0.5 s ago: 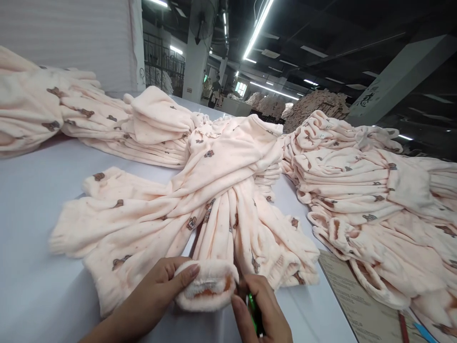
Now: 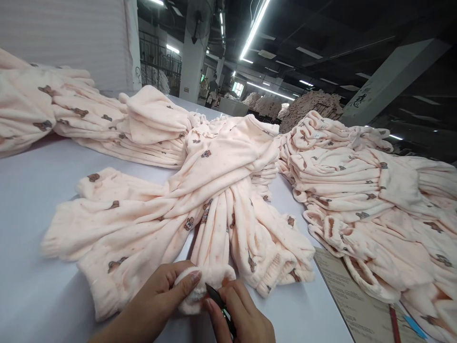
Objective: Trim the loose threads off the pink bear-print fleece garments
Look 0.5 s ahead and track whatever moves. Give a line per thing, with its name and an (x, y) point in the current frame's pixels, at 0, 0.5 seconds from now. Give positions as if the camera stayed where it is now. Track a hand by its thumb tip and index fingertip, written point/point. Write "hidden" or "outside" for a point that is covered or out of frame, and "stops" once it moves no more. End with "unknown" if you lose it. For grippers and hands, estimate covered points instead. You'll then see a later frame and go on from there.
green and black thread snips: (246, 286) (243, 272)
pink bear-print fleece garment: (214, 246) (165, 237)
left hand: (206, 271)/(197, 299) (142, 228)/(132, 240)

